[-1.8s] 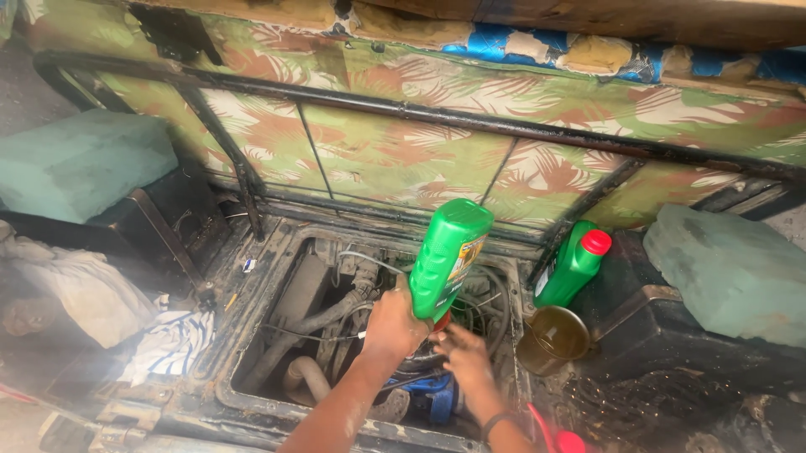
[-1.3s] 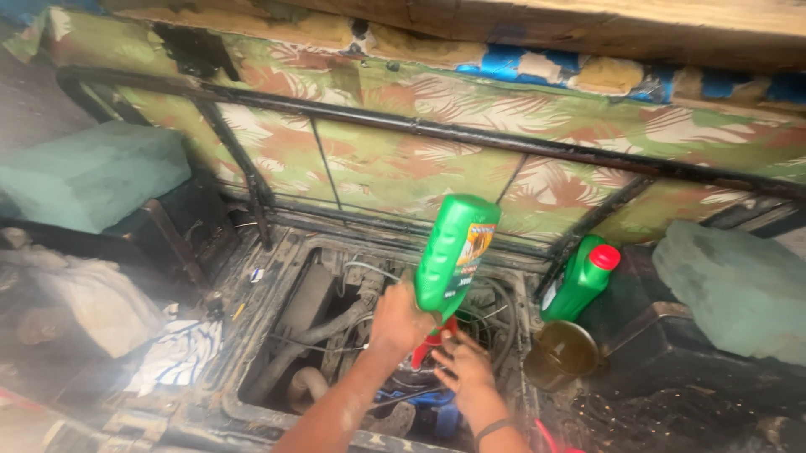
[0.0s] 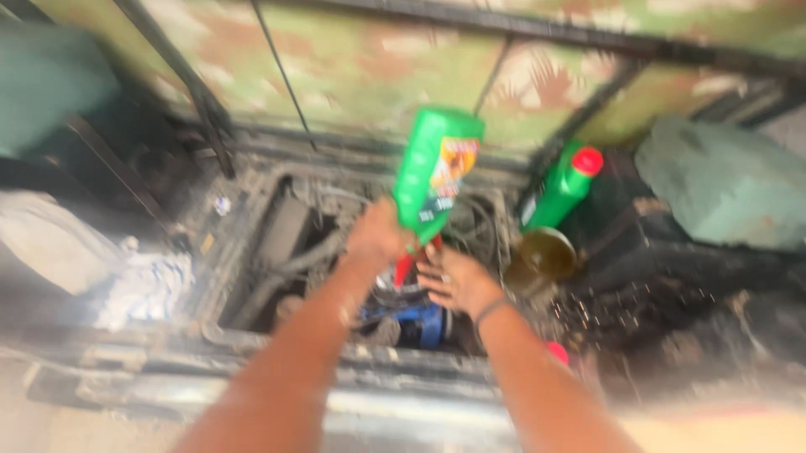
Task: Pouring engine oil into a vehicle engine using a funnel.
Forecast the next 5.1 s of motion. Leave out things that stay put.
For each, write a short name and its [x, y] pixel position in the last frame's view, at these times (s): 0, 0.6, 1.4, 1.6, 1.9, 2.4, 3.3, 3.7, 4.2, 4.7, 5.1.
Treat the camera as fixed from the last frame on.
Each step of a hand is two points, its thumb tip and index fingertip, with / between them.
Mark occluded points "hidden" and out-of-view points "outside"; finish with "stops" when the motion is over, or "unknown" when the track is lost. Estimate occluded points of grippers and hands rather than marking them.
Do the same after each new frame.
green oil bottle with orange label: [436, 174] [444, 172] [451, 184] [451, 184] [451, 185] [455, 177] stops

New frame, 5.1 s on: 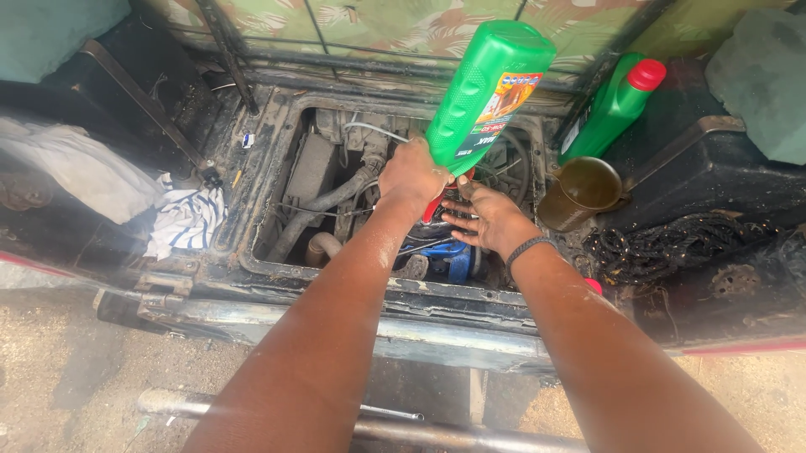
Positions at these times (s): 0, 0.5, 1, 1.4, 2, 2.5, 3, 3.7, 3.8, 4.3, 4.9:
green oil bottle with orange label: [486, 97] [488, 93] [481, 97] [487, 98] [488, 87] [456, 81] [458, 94] [457, 89] [458, 87] [458, 93] [458, 96]
left hand: [450, 179]/[426, 156] [452, 177]/[425, 151] [446, 173]/[423, 150] [451, 176]/[423, 151] [456, 158]/[437, 144] [442, 152]/[413, 135] [446, 166]/[411, 149] [449, 164]/[413, 146] [451, 164]/[414, 148] [451, 168]/[421, 152] [449, 167]/[421, 152]
right hand: [458, 178]/[450, 186] [458, 177]/[452, 189] [455, 172]/[447, 186] [456, 178]/[450, 188] [447, 185]/[450, 178] [440, 180]/[438, 181] [447, 183]/[445, 182] [451, 179]/[451, 188] [449, 179]/[451, 187] [446, 182]/[452, 157] [446, 176]/[460, 156]

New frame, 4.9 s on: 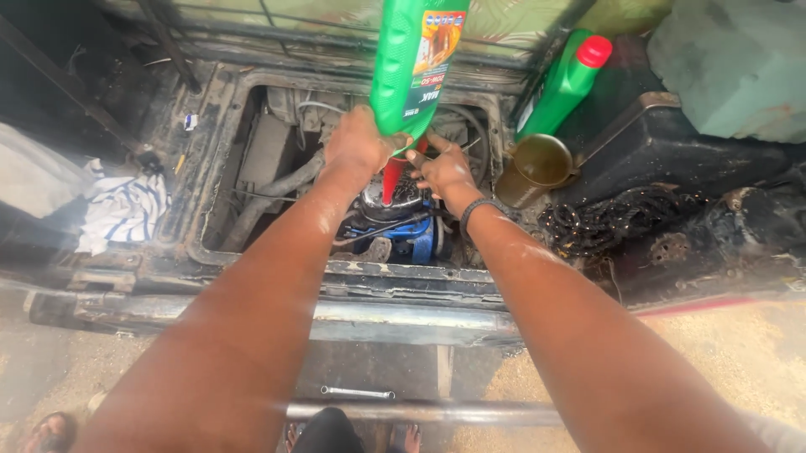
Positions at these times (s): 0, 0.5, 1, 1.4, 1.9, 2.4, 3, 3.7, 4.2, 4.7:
green oil bottle with orange label: [416, 65] [416, 59] [422, 56] [418, 57] [421, 53] [420, 36] [370, 10] [360, 31] [381, 53] [373, 62]
left hand: [408, 142]/[380, 127] [410, 139]/[382, 127] [408, 140]/[379, 126] [406, 140]/[369, 120] [408, 142]/[378, 122] [402, 111]/[383, 101] [372, 91]/[347, 65] [368, 109]/[338, 85] [368, 127]/[338, 100] [373, 129]/[337, 105]
right hand: [407, 152]/[421, 131] [406, 150]/[423, 131] [407, 152]/[418, 143] [405, 153]/[420, 137] [406, 152]/[414, 144] [394, 134]/[403, 135] [385, 156]/[403, 132] [382, 161]/[393, 133] [382, 161]/[392, 138] [397, 171]/[399, 141]

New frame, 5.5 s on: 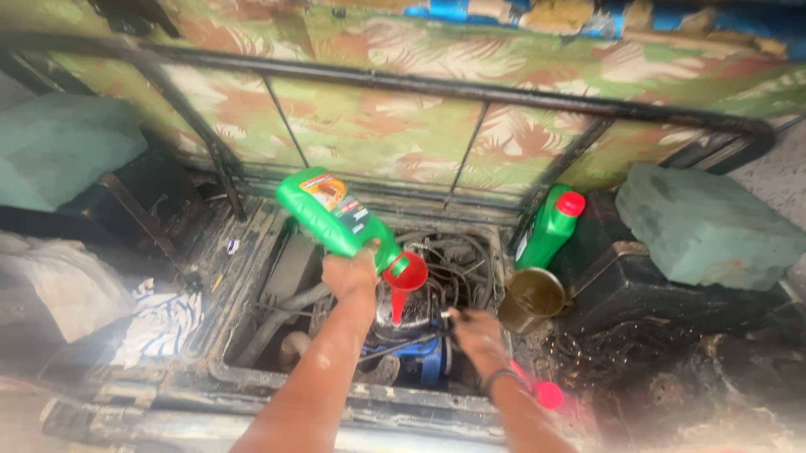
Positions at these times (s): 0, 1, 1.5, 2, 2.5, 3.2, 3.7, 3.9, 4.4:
green oil bottle with orange label: [335, 218] [334, 228] [312, 239] [279, 217] [279, 204] [275, 230] [261, 226] [260, 225] [266, 234]
red bottle cap: [549, 395] [455, 282] [361, 233] [343, 224] [336, 211] [332, 220] [324, 216] [325, 207] [322, 209]
left hand: [377, 240]/[364, 249] [368, 237]/[359, 247] [329, 225]/[333, 239] [318, 212]/[313, 218] [309, 209]/[313, 212] [311, 223]/[310, 226] [289, 217]/[293, 221] [288, 217]/[292, 222] [299, 220]/[302, 229]
right hand: [457, 320]/[468, 315] [451, 294]/[467, 263] [387, 254]/[378, 222] [361, 224]/[367, 227] [377, 201]/[362, 243] [338, 227]/[372, 213] [343, 175]/[341, 228] [327, 193]/[349, 207] [315, 202]/[349, 197]

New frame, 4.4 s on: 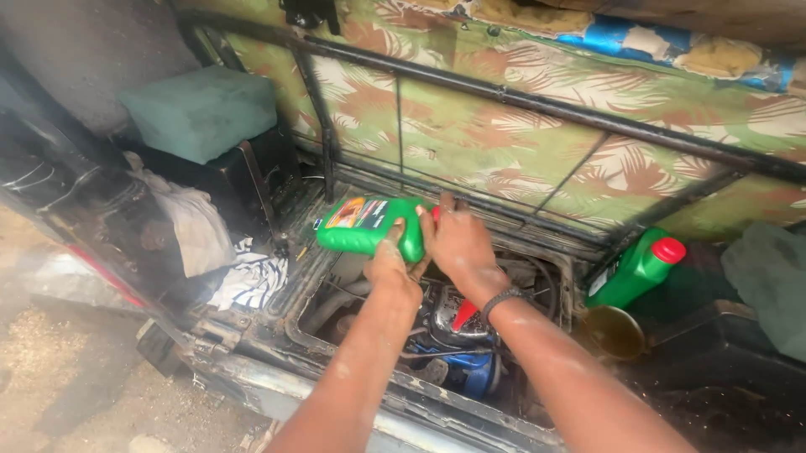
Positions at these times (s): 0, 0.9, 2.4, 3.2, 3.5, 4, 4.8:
green oil bottle with orange label: [371, 226] [245, 442] hidden hidden hidden hidden hidden
red bottle cap: [437, 215] [215, 442] hidden hidden hidden hidden hidden
green oil bottle: [632, 272] [632, 272] [674, 266] outside [583, 309] [378, 241] [388, 247]
red bottle cap: [669, 249] [669, 249] [715, 230] outside [711, 190] [431, 88] [434, 184]
left hand: [404, 220]/[401, 228] [271, 359]/[255, 332] [557, 258]/[520, 262] [676, 379]/[613, 248] [537, 299]/[472, 200] [425, 252]/[453, 194] [407, 271]/[355, 200]
right hand: [425, 207]/[451, 207] [614, 246]/[637, 254] [659, 245]/[698, 242] [697, 217]/[719, 229] [546, 130]/[574, 162] [419, 98]/[451, 102] [387, 169]/[438, 173]

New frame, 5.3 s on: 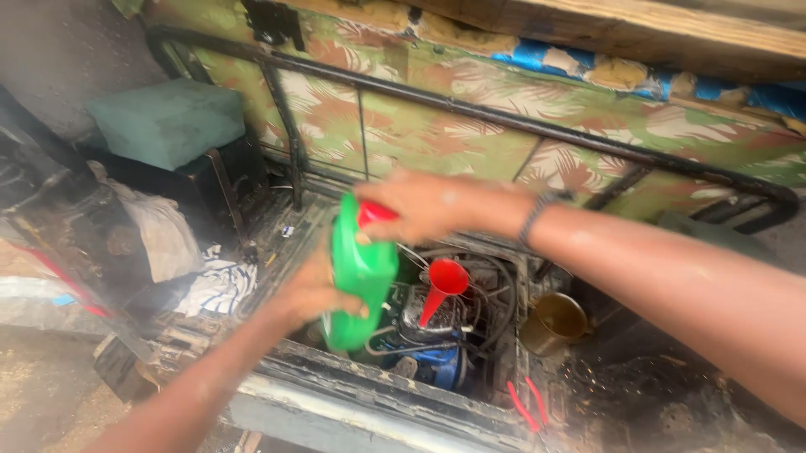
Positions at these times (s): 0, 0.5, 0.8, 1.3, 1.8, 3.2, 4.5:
green oil bottle: [358, 274] [359, 244] [358, 242] [362, 302] [352, 250] [293, 311] [290, 278]
red bottle cap: [375, 215] [368, 208] [363, 204] [352, 194] hidden hidden hidden
left hand: [362, 309]/[347, 224] [381, 274]/[321, 221] [369, 277]/[338, 192] [370, 336]/[380, 241] [366, 276]/[322, 200] [263, 336]/[357, 276] [256, 289]/[244, 280]
right hand: [368, 242]/[364, 204] [368, 170]/[385, 178] [332, 145]/[364, 156] [324, 192]/[359, 203] [356, 149]/[394, 171] [322, 236]/[345, 219] [274, 265]/[301, 244]

